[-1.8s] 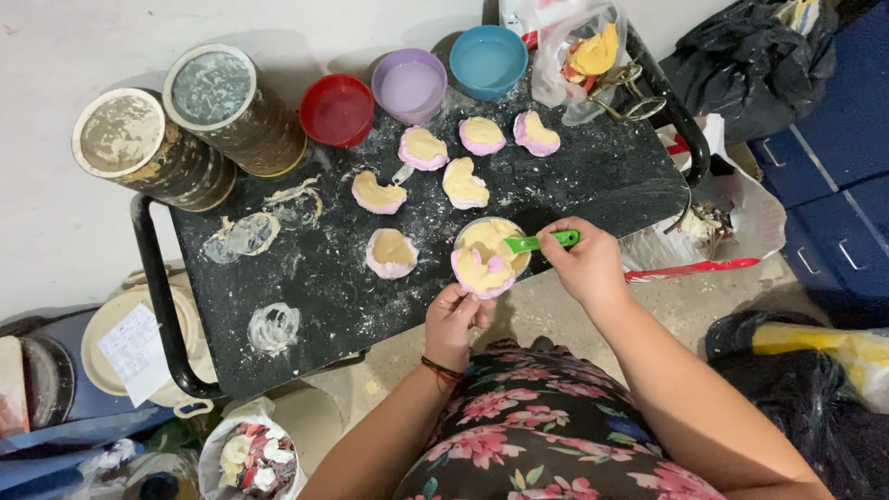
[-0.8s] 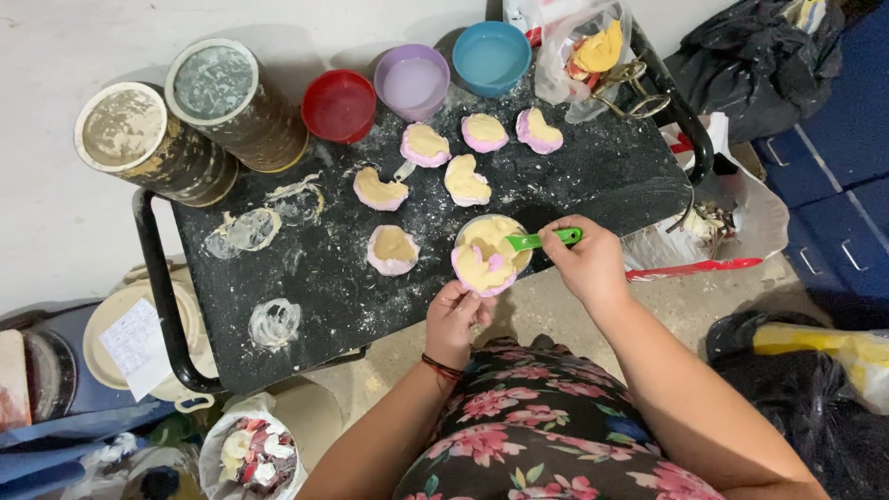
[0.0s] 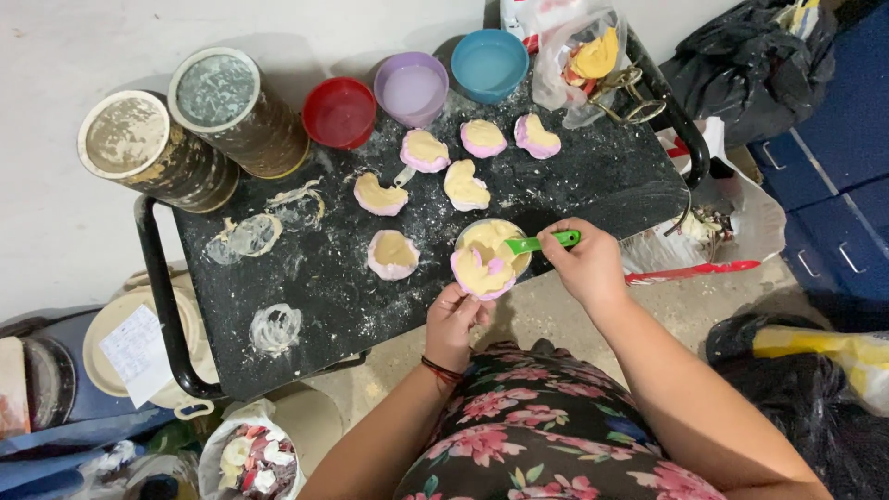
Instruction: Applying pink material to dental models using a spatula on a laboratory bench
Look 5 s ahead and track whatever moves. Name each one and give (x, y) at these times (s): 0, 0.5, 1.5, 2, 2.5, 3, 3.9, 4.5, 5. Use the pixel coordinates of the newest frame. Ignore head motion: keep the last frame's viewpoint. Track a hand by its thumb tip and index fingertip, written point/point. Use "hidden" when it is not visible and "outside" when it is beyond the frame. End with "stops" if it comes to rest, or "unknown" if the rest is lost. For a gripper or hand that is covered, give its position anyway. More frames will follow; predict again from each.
green-handled spatula: (532, 243) (534, 244) (532, 244) (540, 238) (528, 266) (538, 266) (556, 269) (557, 269) (572, 258)
pink horseshoe dental impression with plaster: (482, 275) (482, 274) (480, 275) (476, 276) (450, 268) (447, 272) (495, 261) stops
left hand: (478, 292)/(478, 293) (477, 293)/(477, 295) (478, 294)/(477, 296) (465, 299)/(465, 299) (452, 287)/(447, 287) (446, 290)/(441, 292) (483, 281)/(483, 282) stops
right hand: (545, 238)/(549, 235) (546, 240)/(550, 237) (546, 242)/(547, 237) (551, 242)/(552, 234) (534, 273)/(535, 261) (566, 257)/(557, 259) (573, 286)/(580, 276) (567, 284)/(572, 273) (594, 266)/(599, 257)

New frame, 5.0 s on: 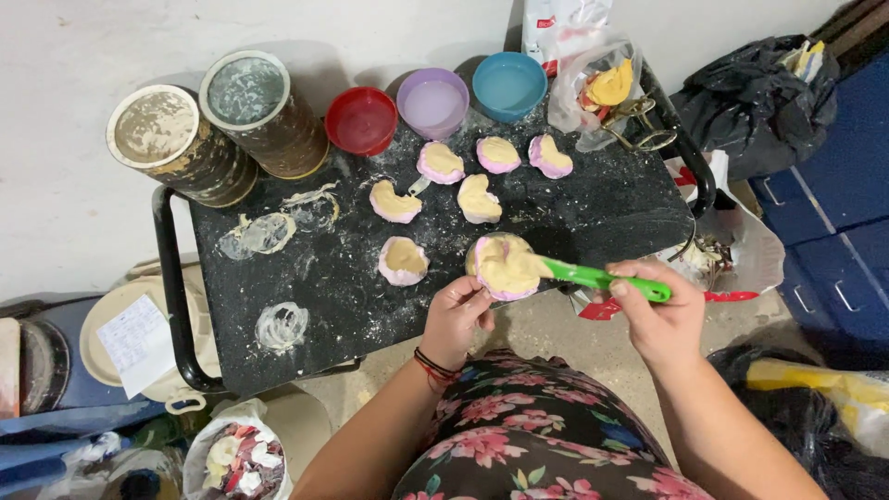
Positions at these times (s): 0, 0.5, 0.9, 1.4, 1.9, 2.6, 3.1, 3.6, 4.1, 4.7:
green-handled spatula: (583, 275) (593, 275) (584, 282) (578, 268) (559, 293) (572, 288) (568, 287) (582, 275) (593, 265) (583, 258)
right hand: (605, 284)/(610, 276) (620, 286)/(643, 278) (602, 287)/(610, 281) (588, 273)/(594, 268) (566, 299)/(573, 297) (575, 296)/(586, 304) (572, 295)/(586, 295) (587, 276)/(596, 278) (599, 266)/(614, 270) (589, 257)/(598, 261)

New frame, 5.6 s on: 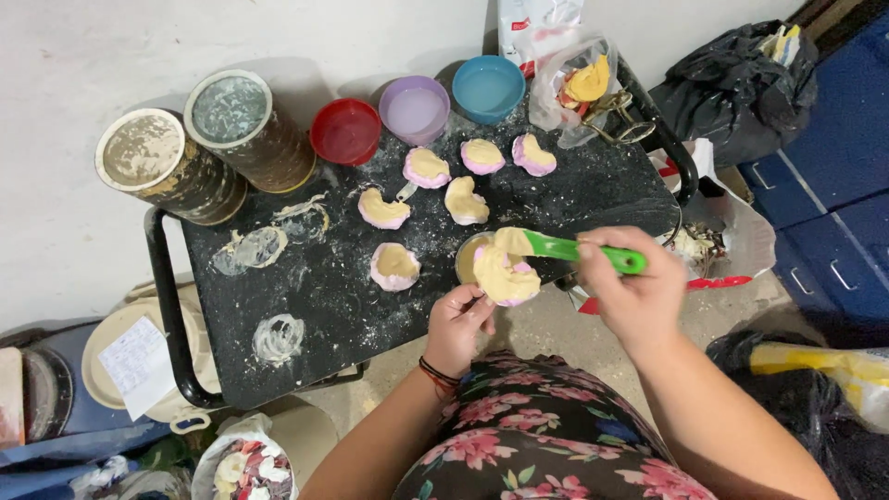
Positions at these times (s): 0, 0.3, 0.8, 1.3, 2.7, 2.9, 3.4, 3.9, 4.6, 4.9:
green-handled spatula: (569, 250) (565, 285) (570, 295) (571, 289) (594, 271) (594, 271) (581, 279) (600, 274) (578, 269) (571, 282)
pink horseshoe dental impression with plaster: (506, 276) (495, 270) (493, 270) (494, 270) (481, 264) stops
left hand: (491, 298)/(487, 301) (485, 294)/(481, 298) (486, 296)/(482, 297) (485, 296)/(482, 297) (473, 290)/(474, 292) stops
right hand: (577, 249)/(585, 251) (582, 300)/(583, 291) (586, 313)/(583, 306) (585, 304)/(588, 294) (617, 271)/(621, 269) (607, 280)/(621, 274) (600, 294)/(612, 288) (612, 288)/(614, 281) (610, 278)/(610, 269) (593, 297)/(599, 289)

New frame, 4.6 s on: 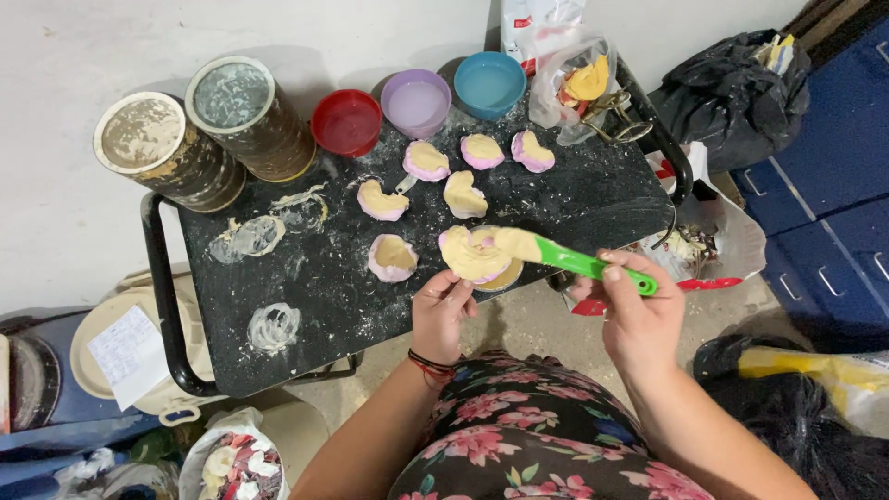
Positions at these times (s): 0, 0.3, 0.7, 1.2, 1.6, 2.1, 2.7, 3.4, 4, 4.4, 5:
green-handled spatula: (574, 261) (567, 274) (589, 267) (553, 276) (541, 275) (519, 263) stops
pink horseshoe dental impression with plaster: (474, 257) (473, 256) (470, 257) (467, 254) (463, 253) (442, 239) (561, 175) (564, 175) (550, 194) (574, 184) (574, 184)
left hand: (469, 281)/(467, 279) (468, 280)/(468, 278) (466, 282)/(466, 280) (464, 275)/(464, 275) (459, 276)/(459, 276) (436, 268)/(432, 269) (545, 196)/(537, 184) (551, 187)/(538, 183) (531, 209)/(528, 206) (517, 192)/(518, 176) (387, 278)/(373, 240)
right hand: (606, 268)/(606, 259) (588, 287)/(594, 279) (612, 280)/(622, 281) (563, 292)/(574, 289) (548, 294)/(550, 287) (531, 263)/(533, 254) (665, 279)/(671, 264) (667, 282)/(660, 271) (656, 288)/(652, 272) (639, 280)/(636, 260) (539, 298)/(553, 239)

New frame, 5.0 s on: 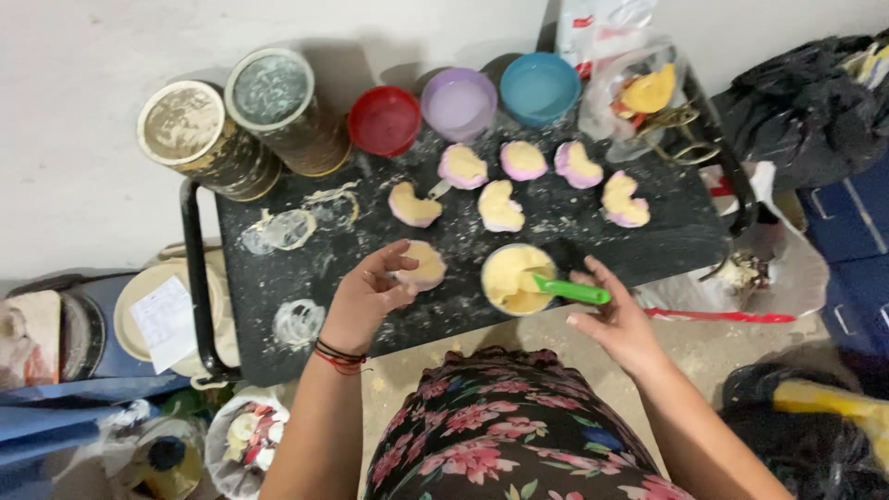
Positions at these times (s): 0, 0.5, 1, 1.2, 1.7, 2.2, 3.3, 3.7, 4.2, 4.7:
green-handled spatula: (560, 287) (558, 296) (568, 291) (568, 295) (550, 306) (580, 297) (550, 341) (567, 337) (548, 306) (545, 314)
round pink dental impression with plaster: (420, 265) (420, 265) (423, 265) (431, 277) (462, 277) (459, 272) (491, 290) (489, 291) (459, 280) (463, 279)
left hand: (414, 287)/(403, 244) (412, 315)/(381, 251) (432, 297)/(409, 242) (452, 312)/(416, 254) (486, 301)/(465, 265) (476, 310)/(447, 233) (505, 331)/(481, 245) (501, 331)/(473, 248) (479, 312)/(454, 253) (483, 307)/(464, 263)
right hand: (570, 320)/(592, 258) (570, 291)/(566, 277) (559, 298)/(560, 286) (564, 302)/(560, 291) (557, 313)/(554, 300) (606, 310)/(599, 299) (561, 363)/(561, 349) (581, 359)/(585, 346) (549, 311)/(550, 302) (573, 316)/(571, 315)

